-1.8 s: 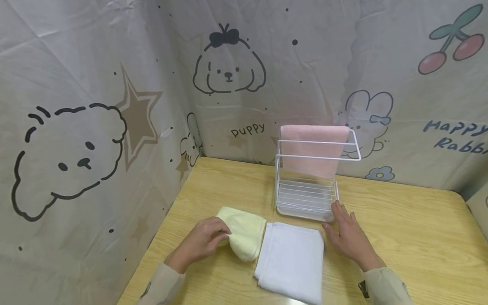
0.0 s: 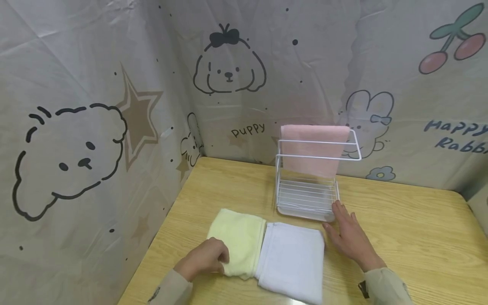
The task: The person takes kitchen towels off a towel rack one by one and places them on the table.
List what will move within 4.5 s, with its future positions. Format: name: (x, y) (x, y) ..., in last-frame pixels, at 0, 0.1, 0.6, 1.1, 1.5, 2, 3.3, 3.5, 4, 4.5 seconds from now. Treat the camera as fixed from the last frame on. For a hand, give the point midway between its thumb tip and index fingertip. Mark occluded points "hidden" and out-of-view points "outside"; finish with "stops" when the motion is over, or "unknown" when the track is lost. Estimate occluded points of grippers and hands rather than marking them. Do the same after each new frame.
pink towel: (313, 150) (313, 150) (313, 150) (313, 150) (313, 150) (313, 150) (317, 150) (317, 150) (317, 150) (321, 142)
left hand: (226, 265) (227, 259) (238, 219) (252, 184) (264, 165) (285, 148) (311, 132) (312, 133) (312, 132) (314, 120)

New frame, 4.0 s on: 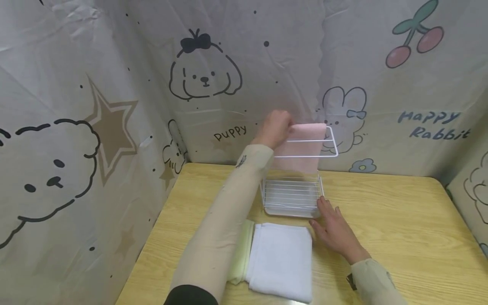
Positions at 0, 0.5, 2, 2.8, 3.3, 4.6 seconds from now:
pink towel: (298, 148) (301, 140) (271, 106) (215, 121) (195, 143) (180, 198)
left hand: (292, 131) (292, 119) (257, 75) (199, 89) (179, 116) (173, 181)

